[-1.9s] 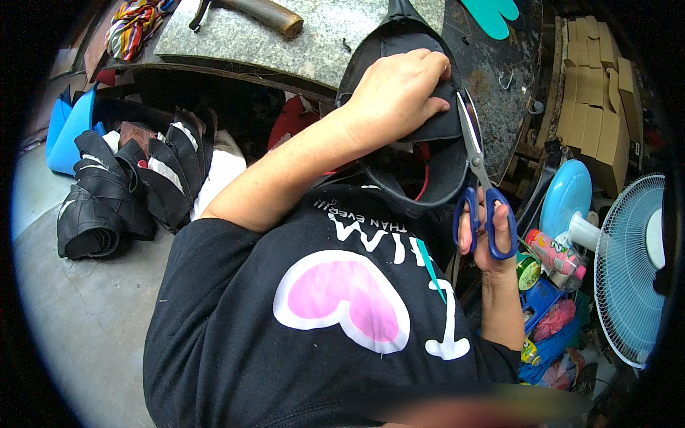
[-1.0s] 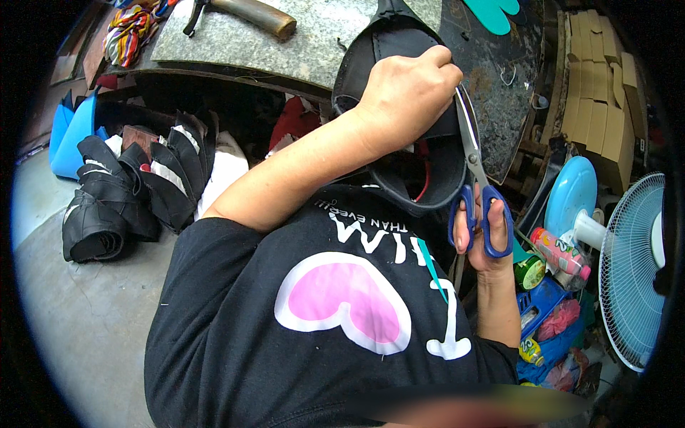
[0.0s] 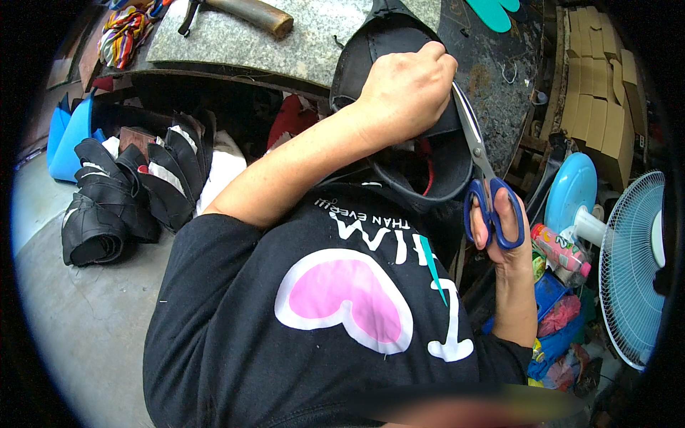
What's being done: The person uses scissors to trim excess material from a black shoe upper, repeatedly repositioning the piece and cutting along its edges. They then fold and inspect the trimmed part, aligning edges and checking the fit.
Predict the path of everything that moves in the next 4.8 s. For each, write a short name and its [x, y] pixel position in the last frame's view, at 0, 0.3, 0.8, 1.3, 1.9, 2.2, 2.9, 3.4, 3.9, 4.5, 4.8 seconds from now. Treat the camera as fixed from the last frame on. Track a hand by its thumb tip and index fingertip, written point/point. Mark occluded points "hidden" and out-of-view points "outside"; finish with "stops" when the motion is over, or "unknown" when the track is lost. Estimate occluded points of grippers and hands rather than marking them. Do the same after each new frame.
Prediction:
blue-handled scissors: [482, 163] [486, 161] [487, 172] [488, 163] [490, 167] [499, 169] [508, 157] [509, 61] [512, 75] [508, 80] [522, 90]
black shoe upper with red stripe: [405, 109] [407, 107] [402, 112] [402, 112] [402, 111] [403, 112] [403, 114] [410, 122] [400, 131] [393, 128] [421, 131]
black shoe tongue with white lining: [415, 91] [418, 89] [415, 93] [417, 94] [415, 93] [416, 94] [419, 94] [420, 97] [407, 101] [403, 98] [426, 102]
left hand: [444, 84]/[441, 74] [445, 78]/[440, 70] [443, 80]/[438, 72] [443, 80]/[440, 71] [438, 79]/[434, 70] [439, 81]/[435, 72] [434, 64]/[432, 51] [456, 113]/[429, 81] [447, 117]/[413, 99] [434, 123]/[418, 107] [450, 110]/[443, 100]
right hand: [506, 187]/[476, 202] [516, 191]/[476, 200] [522, 203]/[480, 211] [515, 194]/[484, 200] [529, 200]/[485, 208] [537, 198]/[493, 208] [536, 191]/[511, 185] [467, 91]/[479, 78] [460, 105]/[481, 89] [450, 109]/[480, 88] [475, 108]/[487, 96]

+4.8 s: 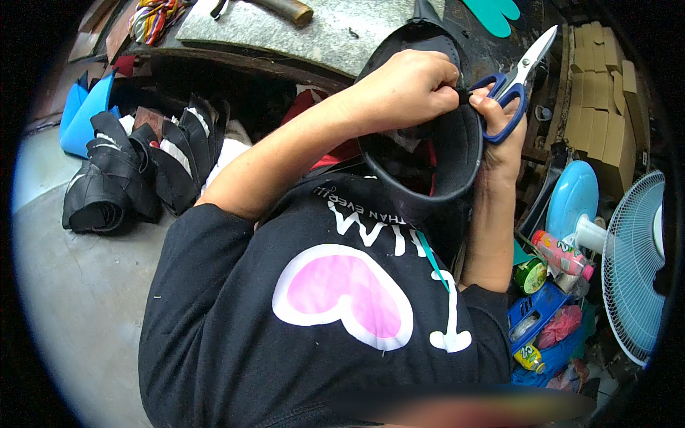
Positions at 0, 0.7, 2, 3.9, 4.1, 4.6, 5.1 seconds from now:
blue-handled scissors: [515, 79] [489, 188] [491, 189] [520, 168] [530, 115] [509, 87] [522, 79]
black shoe tongue with white lining: [426, 88] [438, 115] [443, 114] [445, 115] [443, 120] [439, 121] [431, 104]
left hand: [449, 95]/[442, 87] [463, 120]/[455, 111] [459, 128]/[467, 93] [458, 124]/[473, 89] [460, 111]/[474, 97] [457, 111]/[467, 107] [463, 119]/[464, 90]
right hand: [472, 95]/[484, 87] [520, 221]/[475, 224] [521, 218]/[473, 226] [520, 191]/[498, 187] [490, 129]/[506, 122] [478, 111]/[486, 99] [481, 96]/[491, 87]

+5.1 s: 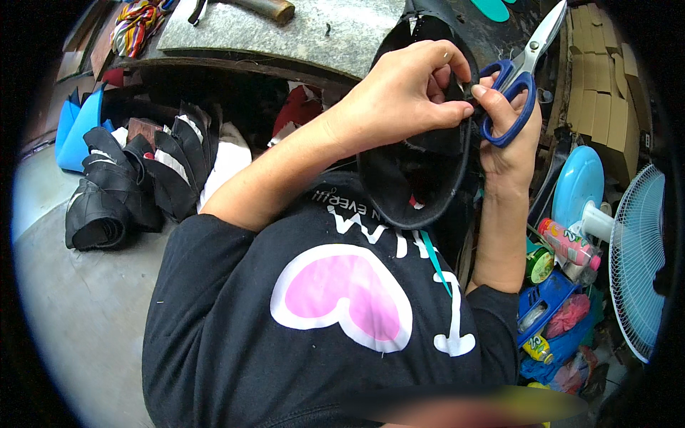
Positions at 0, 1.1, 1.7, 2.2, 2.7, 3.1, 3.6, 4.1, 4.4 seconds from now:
blue-handled scissors: [524, 66] [514, 81] [526, 158] [480, 195] [486, 204] [476, 192] [479, 183] stops
black shoe upper with red stripe: [420, 120] [418, 123] [433, 124] [415, 118] stops
black shoe tongue with white lining: [428, 96] [425, 97] [442, 99] [419, 90] [423, 94] [425, 92] [426, 86] stops
left hand: [463, 112]/[463, 80] [452, 109]/[445, 95] [470, 106]/[464, 101] [438, 108]/[437, 103] [442, 115]/[442, 110] [446, 114]/[445, 110] [452, 116]/[450, 104] [455, 126]/[465, 85] [449, 124]/[469, 76]
right hand: [481, 86]/[491, 76] [462, 119]/[488, 94] [526, 195]/[500, 168] [518, 237]/[466, 224] [528, 228]/[472, 240] [505, 232]/[457, 218] [496, 221]/[465, 215] [499, 218]/[467, 214] [515, 215]/[468, 220]

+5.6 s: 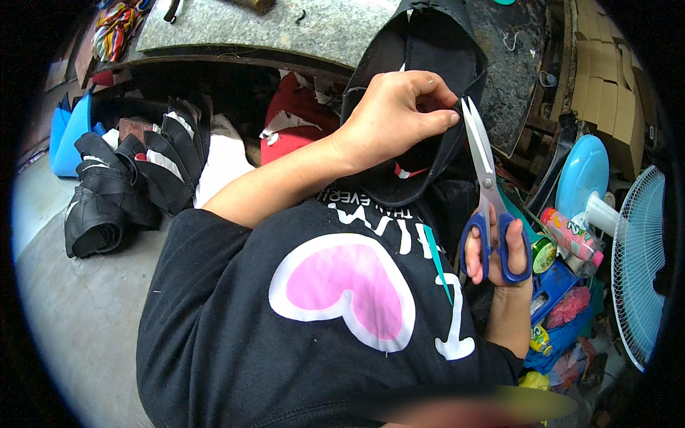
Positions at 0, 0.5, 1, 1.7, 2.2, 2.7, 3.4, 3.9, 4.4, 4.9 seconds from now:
blue-handled scissors: [489, 189] [493, 190] [484, 188] [521, 123] [545, 101] [550, 36] hidden hidden hidden hidden
black shoe upper with red stripe: [412, 105] [413, 106] [413, 107] [425, 115] [449, 111] [453, 41] [453, 110] stops
black shoe tongue with white lining: [431, 73] [433, 73] [433, 75] [438, 79] [433, 69] outside outside [350, 22] [383, 65] outside
left hand: [452, 118]/[450, 105] [454, 122]/[456, 105] [450, 123]/[456, 112] [461, 131]/[464, 113] [450, 126]/[467, 103] [297, 20]/outside [366, 7]/outside [290, 3]/outside [340, 15]/[344, 8] outside
right hand: [522, 221]/[472, 232] [530, 218]/[474, 233] [486, 221]/[473, 219] [468, 154]/[500, 131] [501, 127]/[522, 109] [520, 48]/[524, 48] [527, 65]/[531, 61] [440, 2]/outside outside unknown

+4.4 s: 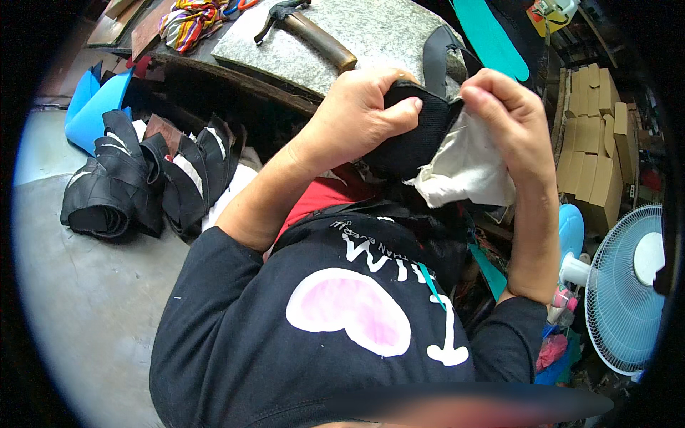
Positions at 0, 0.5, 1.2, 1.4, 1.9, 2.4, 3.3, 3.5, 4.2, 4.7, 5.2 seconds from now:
black shoe tongue with white lining: [433, 144] [432, 47] [458, 101] [449, 97] [467, 103] [466, 109] [439, 122] [436, 123] [459, 120] [452, 126] [433, 96]
left hand: [416, 103]/[414, 96] [398, 68]/[400, 53] [408, 75]/[413, 91] [401, 72]/[408, 85] [402, 87]/[404, 95] [437, 108]/[431, 127] [440, 133]/[432, 97] [433, 135]/[431, 96] [435, 154]/[429, 101] [438, 155]/[436, 106] [412, 107]/[408, 79]
right hand: [473, 92]/[466, 92] [552, 101]/[518, 97] [516, 112]/[506, 114] [535, 115]/[514, 113] [532, 120]/[526, 119] [520, 118]/[513, 92] [488, 125]/[484, 112] [504, 129]/[492, 123] [512, 90]/[522, 69] [510, 71]/[504, 61] [487, 136]/[495, 100]

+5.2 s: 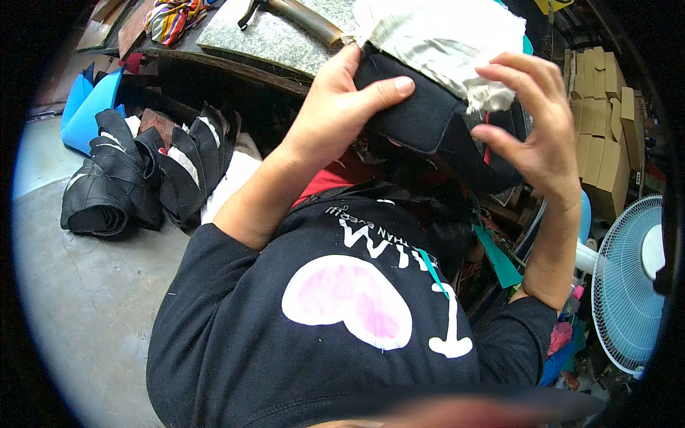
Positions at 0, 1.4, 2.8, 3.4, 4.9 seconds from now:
blue-handled scissors: hidden hidden [487, 137] [423, 174] [437, 162]
black shoe tongue with white lining: [430, 70] [374, 51] [364, 61] [367, 74] [361, 81]
left hand: [407, 82]/[402, 53] [341, 32]/[325, 14] [391, 111]/[396, 90] [388, 99]/[384, 89] [319, 87]/[315, 90]
right hand: [491, 114]/[499, 75] [527, 140]/[524, 125] [466, 174]/[475, 160] [463, 199]/[417, 214] [462, 184]/[425, 195]

